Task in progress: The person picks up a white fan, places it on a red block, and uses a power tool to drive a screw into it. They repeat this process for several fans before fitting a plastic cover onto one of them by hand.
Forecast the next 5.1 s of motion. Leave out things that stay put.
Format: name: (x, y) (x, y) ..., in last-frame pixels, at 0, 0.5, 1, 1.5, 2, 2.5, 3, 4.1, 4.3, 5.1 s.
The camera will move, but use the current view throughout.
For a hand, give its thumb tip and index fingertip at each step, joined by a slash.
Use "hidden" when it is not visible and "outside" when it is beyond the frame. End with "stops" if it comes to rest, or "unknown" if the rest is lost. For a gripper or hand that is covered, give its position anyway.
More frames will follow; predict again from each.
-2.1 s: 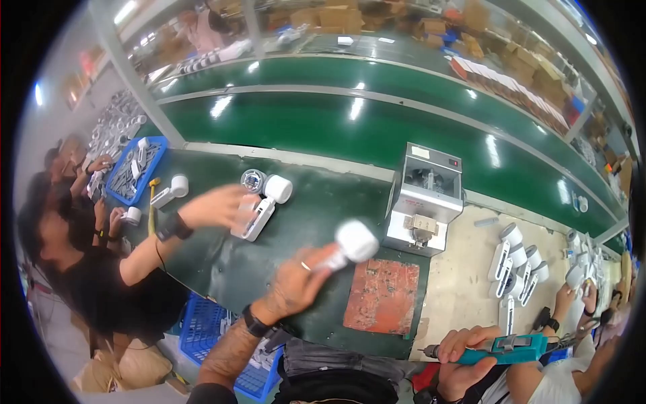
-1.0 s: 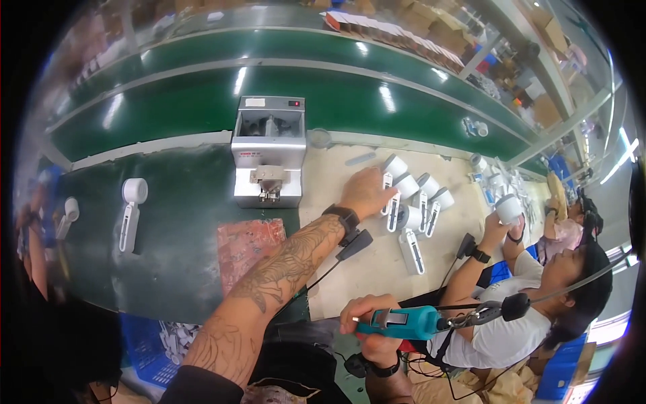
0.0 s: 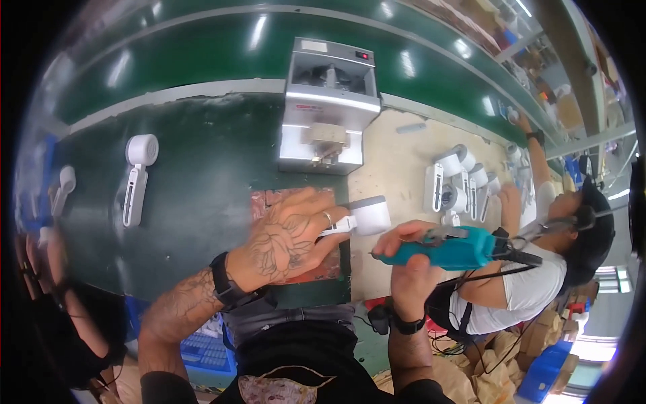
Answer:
teal electric screwdriver: (446, 249) (437, 122) (398, 123) (417, 170) (411, 165) (400, 107) (440, 186) (420, 213) (473, 309) (474, 306)
white handheld fan: (348, 221) (326, 225) (326, 214) (329, 216) (332, 216) (332, 217) (331, 215) (328, 228) (338, 273) (128, 180)
left hand: (342, 236)/(346, 215) (331, 237)/(329, 211) (329, 228)/(328, 199) (331, 229)/(330, 200) (334, 227)/(330, 200) (327, 227)/(332, 201) (325, 220)/(329, 199) (319, 235)/(331, 215) (313, 283)/(326, 268) (427, 202)/(421, 179)
right hand: (419, 264)/(398, 227) (412, 112)/(380, 96) (353, 119)/(342, 120) (383, 174)/(367, 156) (372, 168)/(362, 167) (363, 96)/(351, 97) (419, 190)/(385, 163) (374, 218)/(372, 206) (493, 335)/(461, 288) (449, 330)/(434, 285)

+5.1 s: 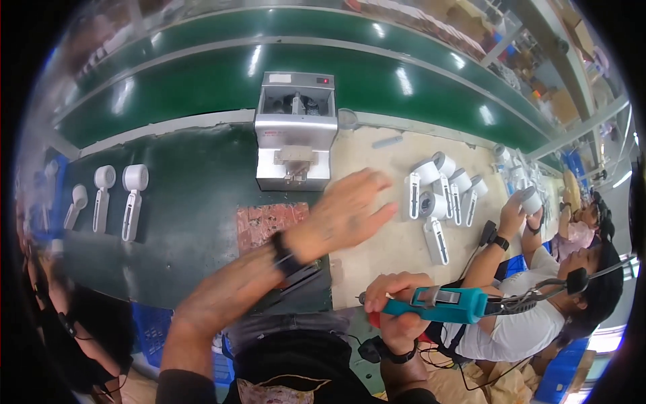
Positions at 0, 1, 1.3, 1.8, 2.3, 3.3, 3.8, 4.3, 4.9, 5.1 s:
teal electric screwdriver: (436, 304) (397, 244) (406, 219) (327, 113) (363, 181) (344, 187) (340, 180) (330, 120) (348, 208) (346, 210)
white handheld fan: (417, 187) (310, 226) (305, 230) (295, 232) (305, 231) (290, 230) (288, 227) (282, 228) stops
left hand: (392, 208)/(385, 186) (306, 240)/(305, 223) (302, 244)/(304, 224) (300, 248)/(303, 218) (310, 242)/(304, 217) (299, 245)/(296, 216) (298, 243)/(296, 212) (294, 241)/(297, 212) stops
right hand: (407, 329)/(393, 285) (370, 252)/(363, 228) (387, 231)/(356, 191) (294, 112)/(293, 113) (348, 181)/(329, 159) (319, 198)/(319, 171) (312, 185)/(315, 187) (296, 114)/(297, 118) (323, 214)/(323, 188) (319, 215)/(321, 192)

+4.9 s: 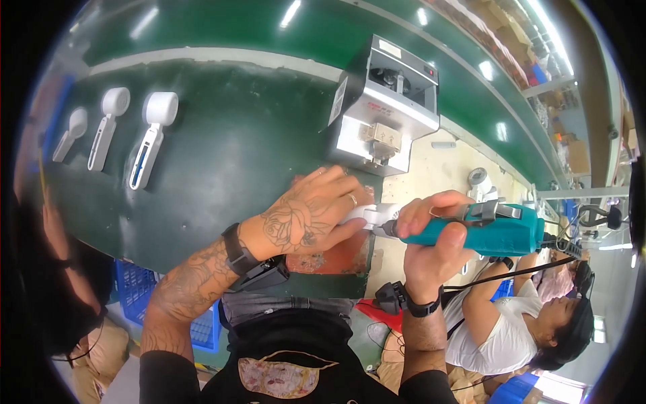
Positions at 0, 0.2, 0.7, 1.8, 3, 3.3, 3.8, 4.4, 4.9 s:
teal electric screwdriver: (474, 229) (466, 228) (454, 233) (479, 303) (465, 278) (454, 276) (491, 255) (479, 233) (481, 234)
white handheld fan: (367, 215) (367, 215) (369, 224) (107, 108) stops
white handheld fan: (464, 232) (464, 232) (464, 232) (464, 232) (430, 209) (383, 219) (380, 221) (372, 223) (375, 226)
left hand: (356, 224)/(370, 202) (355, 223)/(367, 200) (359, 229)/(368, 207) (366, 209)/(373, 176) (417, 219)/(424, 200) (364, 230)/(376, 209) (367, 233)/(370, 213) stops
right hand: (464, 232)/(437, 194) (452, 229)/(428, 195) (437, 234)/(422, 220) (459, 316)/(447, 279) (447, 280)/(438, 252) (434, 282)/(421, 249) (491, 271)/(458, 212) (473, 247)/(440, 191) (467, 243)/(440, 190)

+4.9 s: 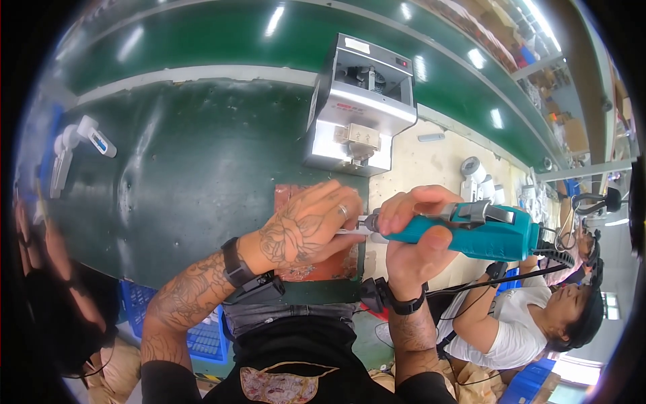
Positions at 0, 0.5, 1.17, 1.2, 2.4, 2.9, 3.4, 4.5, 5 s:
teal electric screwdriver: (466, 230) (466, 228) (441, 120) (442, 119) (445, 183) (439, 120) (473, 221) (479, 259) (478, 309)
white handheld fan: (361, 228) (362, 224) (355, 220) (356, 220) (357, 219) (355, 220) (355, 219) (372, 263) (164, 143)
left hand: (355, 239)/(353, 217) (355, 235)/(356, 215) (351, 234)/(357, 201) (350, 233)/(359, 201) (352, 233)/(352, 201) (343, 228)/(352, 202) (342, 226)/(352, 201) (347, 262)/(360, 243) (175, 182)/(163, 155)
right hand: (448, 243)/(420, 187) (454, 245)/(420, 184) (406, 108)/(388, 101) (404, 109)/(388, 103) (412, 182)/(393, 178) (409, 105)/(392, 101) (452, 224)/(420, 184) (463, 259)/(440, 233) (474, 321)/(458, 282)

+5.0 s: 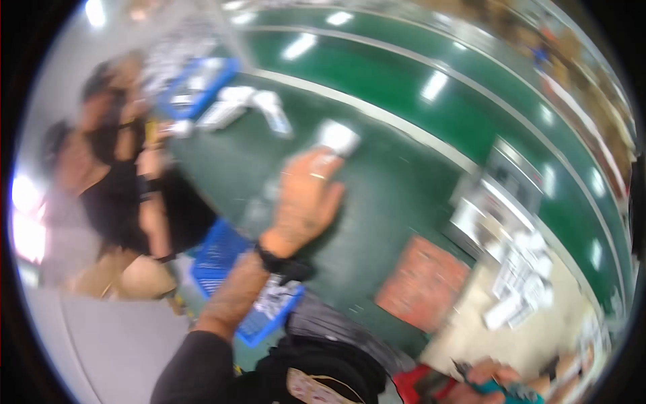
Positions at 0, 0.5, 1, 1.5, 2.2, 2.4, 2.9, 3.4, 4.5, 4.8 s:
teal electric screwdriver: (505, 391) outside (484, 401) (483, 403) (496, 380) (492, 372) (477, 394) (538, 344) (534, 266) (526, 292)
white handheld fan: (326, 155) (281, 123) stops
white handheld fan: hidden (509, 240) (513, 242) (500, 295) (481, 312) (450, 300) (444, 308) (444, 301) (444, 290) (445, 293)
left hand: (331, 188)/(334, 164) (509, 286)/(509, 266) (506, 280)/(518, 258) (479, 321)/(493, 310) (458, 320)/(475, 307) (429, 307)/(447, 297) (427, 310)/(442, 298) (429, 304)/(440, 288) (436, 300)/(450, 276) (437, 303)/(451, 279)
right hand: (498, 398)/(501, 364) outside/(470, 378) (450, 397)/(470, 370) (457, 401)/(467, 369) (478, 384)/(479, 352) (476, 372)/(477, 345) (466, 395)/(472, 359) (535, 363)/(519, 304) (518, 253)/(506, 236) (511, 290)/(502, 259)

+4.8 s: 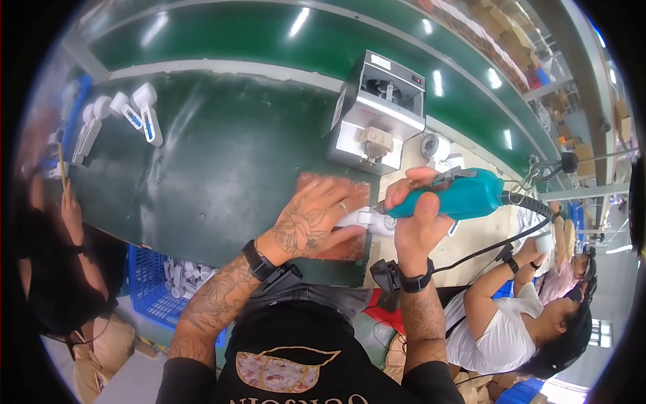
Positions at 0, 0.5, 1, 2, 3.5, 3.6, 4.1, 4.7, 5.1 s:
teal electric screwdriver: (449, 197) (432, 191) (450, 189) hidden (422, 232) (445, 254) (403, 244) (390, 246) (392, 252)
white handheld fan: (363, 219) (357, 217) (370, 220) (361, 215) (356, 239) (361, 240) (216, 133) (164, 117) (164, 117)
left hand: (360, 230)/(364, 203) (353, 227)/(362, 192) (361, 228)/(366, 197) (354, 221)/(362, 199) (337, 243)/(350, 226) (335, 247)/(349, 228) (203, 162)/(186, 149) (156, 144)/(143, 139) (149, 145)/(139, 140)
right hand: (431, 199)/(411, 170) (408, 190)/(394, 184) (430, 184)/(416, 165) unknown

